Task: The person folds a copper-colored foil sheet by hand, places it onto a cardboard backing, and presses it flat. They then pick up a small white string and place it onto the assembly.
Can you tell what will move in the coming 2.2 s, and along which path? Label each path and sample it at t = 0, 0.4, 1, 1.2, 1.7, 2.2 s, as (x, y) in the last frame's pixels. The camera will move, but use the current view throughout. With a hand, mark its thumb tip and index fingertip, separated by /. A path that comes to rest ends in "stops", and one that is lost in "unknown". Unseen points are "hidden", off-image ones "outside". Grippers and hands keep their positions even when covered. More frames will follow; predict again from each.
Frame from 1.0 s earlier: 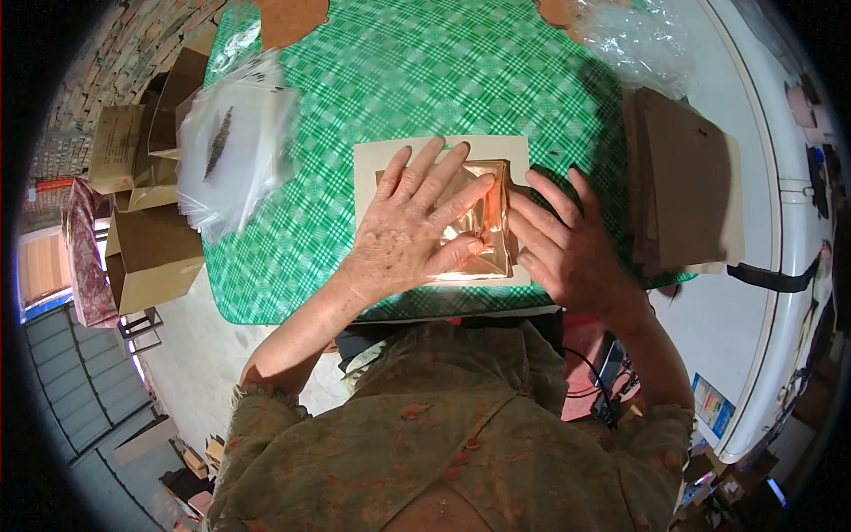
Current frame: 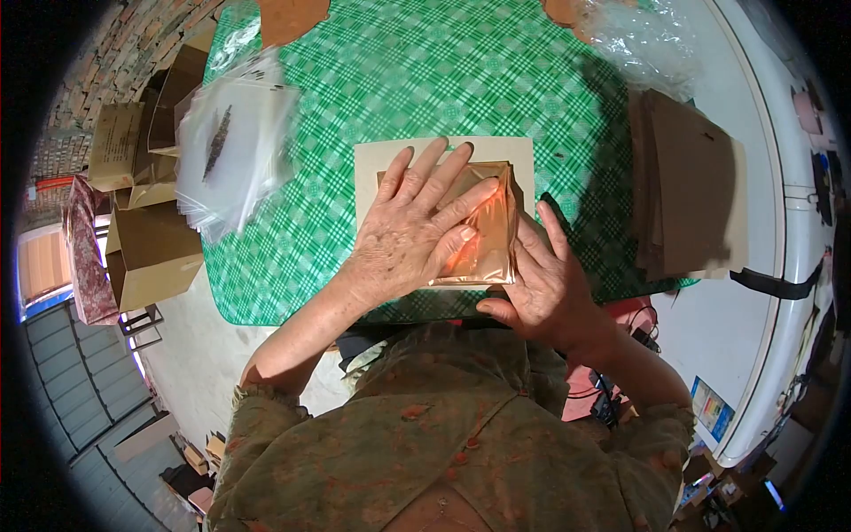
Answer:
left hand: (473, 232)/(490, 183) (476, 229)/(490, 185) (481, 240)/(486, 178) (479, 245)/(487, 180) (480, 245)/(471, 164) (481, 244)/(468, 161)
right hand: (478, 309)/(491, 252) (480, 320)/(492, 267) (491, 289)/(505, 217) (499, 287)/(511, 219) (457, 263)/(481, 180) (525, 274)/(542, 212)

